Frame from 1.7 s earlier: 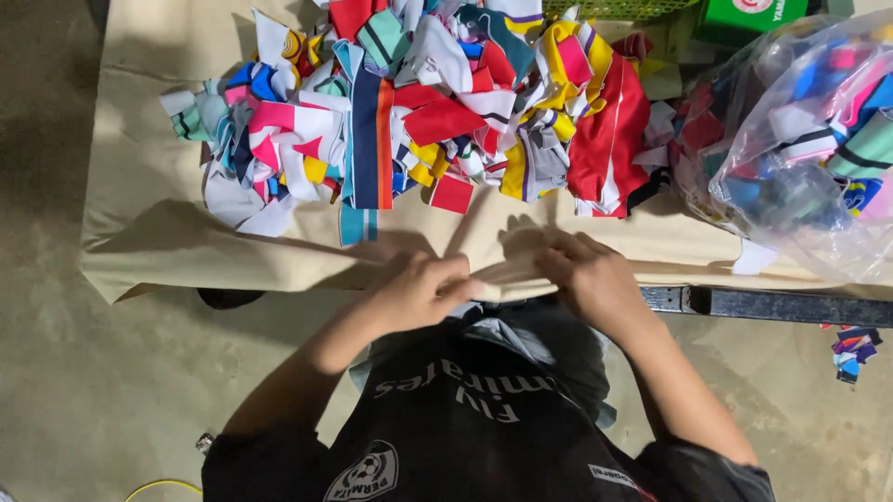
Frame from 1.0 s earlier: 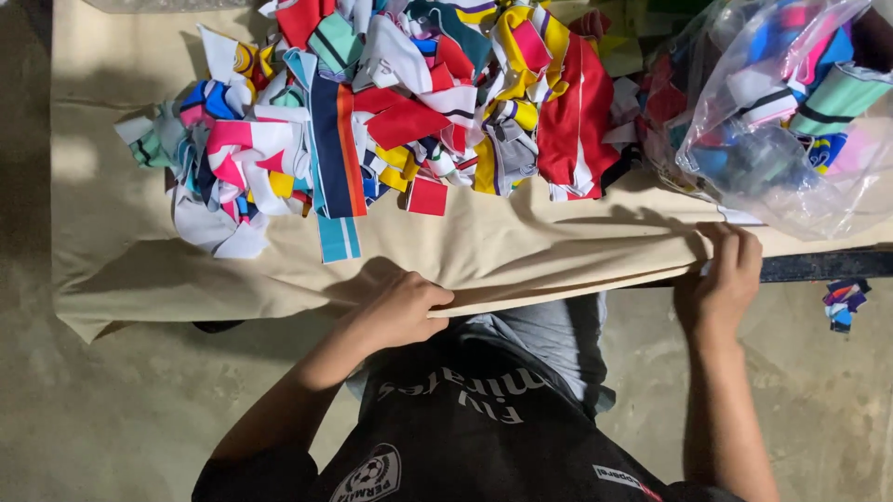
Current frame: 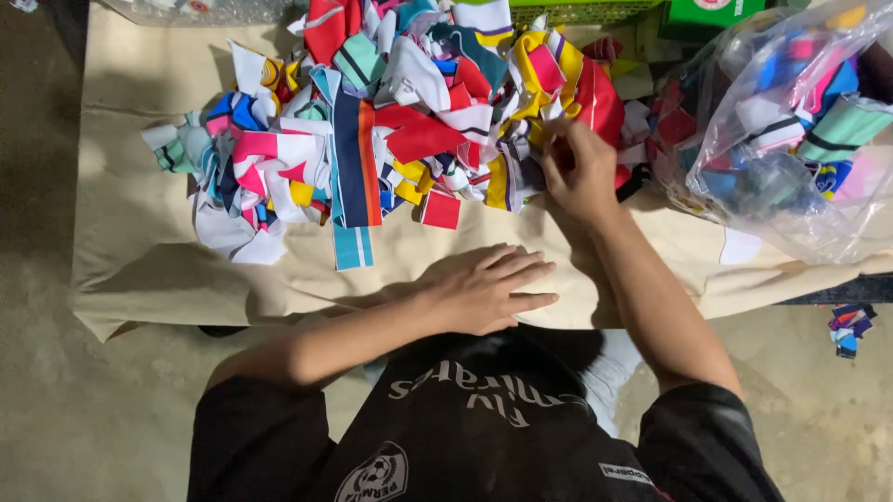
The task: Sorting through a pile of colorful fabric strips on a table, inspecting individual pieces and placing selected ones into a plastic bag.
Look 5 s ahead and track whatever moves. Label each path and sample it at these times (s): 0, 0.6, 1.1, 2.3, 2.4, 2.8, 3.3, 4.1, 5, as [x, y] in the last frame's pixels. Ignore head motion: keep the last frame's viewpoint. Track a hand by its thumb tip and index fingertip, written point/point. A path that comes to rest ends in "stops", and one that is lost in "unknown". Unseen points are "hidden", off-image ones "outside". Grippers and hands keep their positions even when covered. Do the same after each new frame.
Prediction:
beige tablecloth: [481, 240] [479, 259] stops
left hand: [514, 320]/[552, 296] [489, 150]/[479, 129] [462, 120]/[449, 100] [448, 112]/[442, 91] [446, 112]/[443, 90] [447, 111]/[443, 92] [421, 95]/[340, 29] [474, 156]/[468, 136] [475, 153]/[470, 133]
right hand: [545, 146]/[544, 128] [542, 113]/[556, 98] [543, 101]/[559, 80] [527, 106]/[553, 58] [528, 106]/[553, 61] [534, 105]/[578, 50] [536, 147]/[514, 135] [500, 144]/[503, 137] [502, 144]/[505, 134]

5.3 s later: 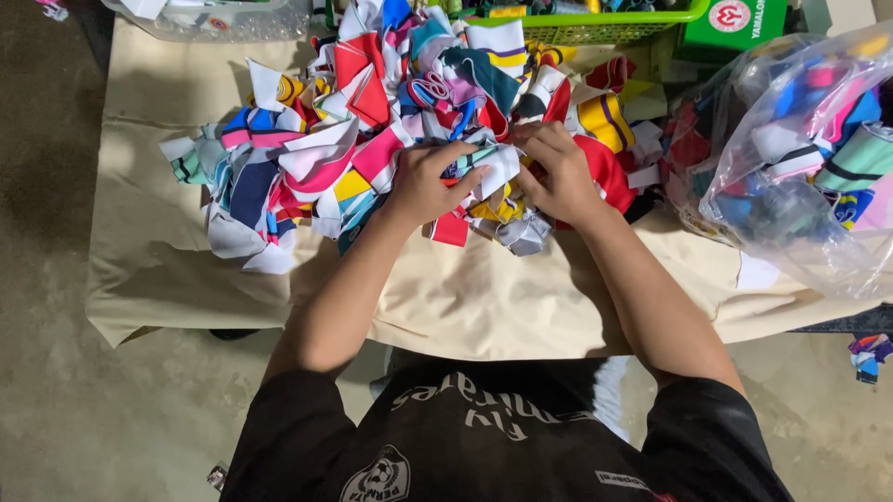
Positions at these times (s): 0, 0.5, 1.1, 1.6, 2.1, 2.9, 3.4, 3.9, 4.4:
mint green strip with black stripe: [479, 159] [479, 159] [479, 159] [479, 159] [492, 152] [496, 199] [493, 205] [489, 220] [503, 212]
left hand: [484, 170]/[478, 151] [487, 169]/[480, 150] [485, 172]/[479, 151] [485, 163]/[482, 131] [487, 168]/[486, 146] [477, 165]/[466, 178] [486, 152]/[490, 163] [501, 170]/[494, 183] [512, 184]/[506, 178]
right hand: [507, 162]/[511, 150] [506, 166]/[510, 150] [503, 170]/[502, 142] [508, 170]/[507, 145] [505, 170]/[508, 147] [510, 198]/[498, 184] [515, 176]/[517, 125] [495, 195]/[496, 175] [547, 153]/[546, 179]

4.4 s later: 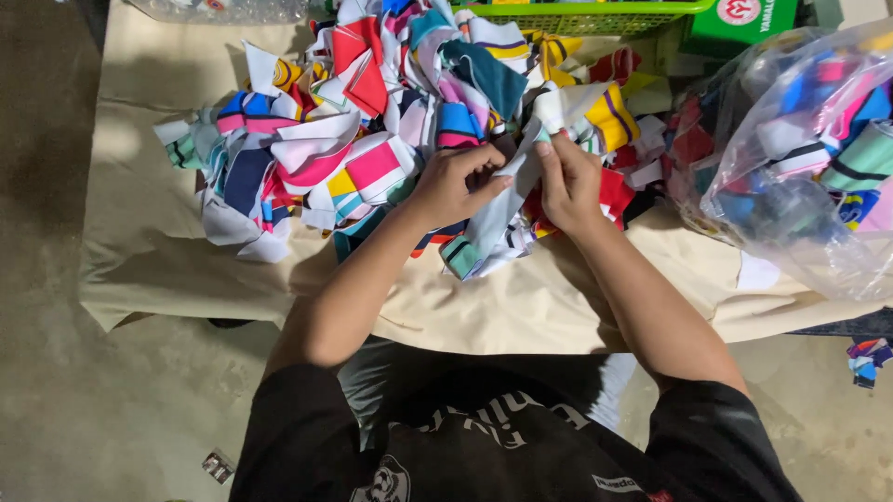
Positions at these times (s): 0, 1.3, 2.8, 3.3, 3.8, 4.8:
mint green strip with black stripe: [500, 204] [486, 199] [528, 175] [472, 146] [397, 115] [496, 209]
left hand: [510, 176]/[504, 169] [496, 153]/[505, 143] [540, 121]/[542, 118] [454, 106]/[429, 48] [218, 17]/[214, 68] [500, 171]/[513, 160]
right hand: [547, 145]/[545, 172] [525, 144]/[514, 137] [568, 188]/[525, 139] [512, 144]/[502, 147] [570, 198]/[554, 195] [507, 183]/[490, 191]

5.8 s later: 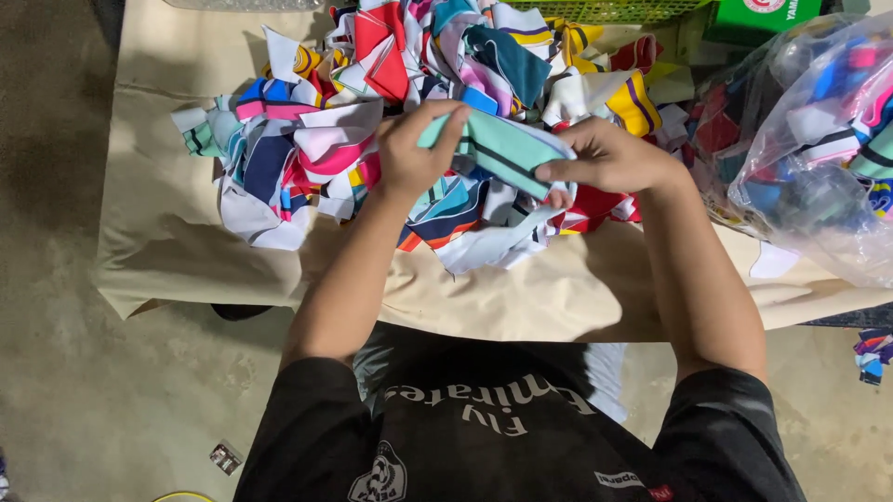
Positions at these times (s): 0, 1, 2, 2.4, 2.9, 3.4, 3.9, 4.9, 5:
mint green strip with black stripe: [513, 156] [512, 163] [514, 131] [517, 168] [516, 121] [515, 133] [507, 144] [498, 153] [497, 153]
left hand: [464, 114]/[462, 109] [495, 135]/[488, 144] [495, 142]/[492, 132] [508, 149]/[499, 148] [486, 118]/[480, 127] [510, 150]/[506, 154] [511, 139]/[514, 136] [512, 144]/[495, 142] [516, 146]/[495, 147]
right hand: [543, 180]/[541, 195] [528, 141]/[523, 160] [529, 148]/[523, 149] [524, 175]/[526, 182] [554, 110]/[554, 111] [529, 137]/[534, 128] [524, 137]/[519, 134] [525, 141]/[513, 144] [521, 143]/[505, 149]

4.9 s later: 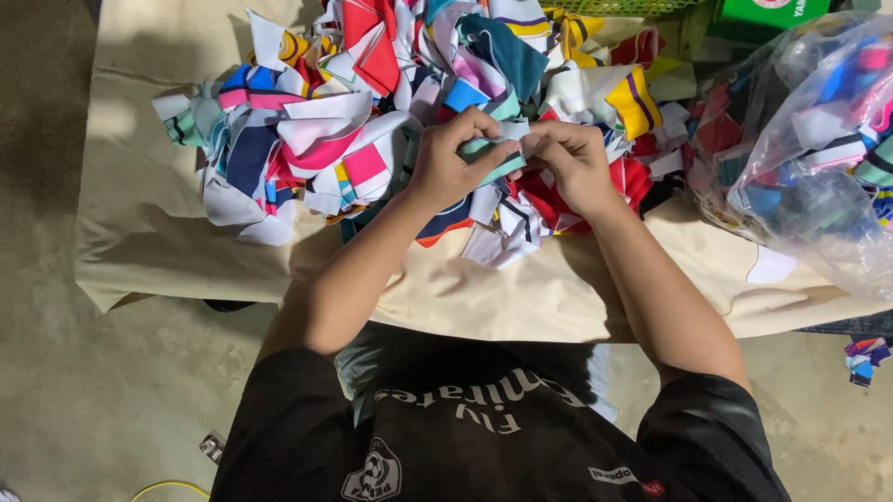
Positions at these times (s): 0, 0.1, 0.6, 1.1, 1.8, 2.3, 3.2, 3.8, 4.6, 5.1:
mint green strip with black stripe: [498, 151] [497, 151] [496, 148] [515, 138] [527, 104] [488, 91] [495, 140] [523, 127] [501, 129] [517, 106]
left hand: [513, 142]/[496, 139] [518, 144]/[496, 144] [517, 146]/[491, 144] [512, 144]/[500, 142] [410, 138]/[416, 140] [323, 108]/[318, 95] [347, 174]/[338, 160] [391, 139]/[387, 120] [601, 207]/[614, 213] [518, 80]/[535, 55]
right hand: [527, 139]/[514, 141] [522, 141]/[506, 146] [508, 168]/[505, 164] [549, 114]/[541, 131] [689, 57]/[668, 79] [671, 73]/[649, 90] [684, 90]/[669, 107] [699, 93]/[691, 94] [637, 127]/[630, 134] [646, 119]/[634, 121]

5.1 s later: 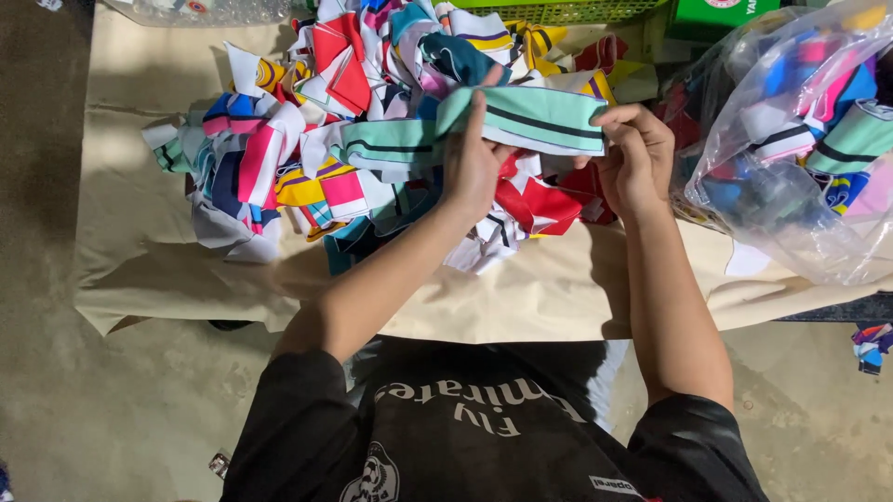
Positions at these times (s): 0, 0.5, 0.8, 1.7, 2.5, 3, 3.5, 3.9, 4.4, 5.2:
mint green strip with black stripe: [481, 120] [461, 102] [445, 96] [470, 115] [471, 104] [419, 102] [480, 115] [487, 122] [450, 132] [422, 131]
left hand: [478, 95]/[495, 69] [385, 84]/[372, 92] [333, 75]/[318, 77] [332, 88]/[351, 68] [316, 89]/[316, 70] [249, 90]/[246, 83] [481, 147]/[476, 146] [507, 183]/[512, 182] [365, 58]/[361, 50] [263, 66]/[258, 64]
right hand: [608, 124]/[596, 127] [588, 128]/[600, 82] [587, 121]/[596, 140] [623, 111]/[624, 118] [633, 105]/[639, 105] [591, 103]/[596, 106] [536, 131]/[529, 127] [498, 190]/[479, 157] [521, 194]/[515, 200] [551, 188]/[538, 183]

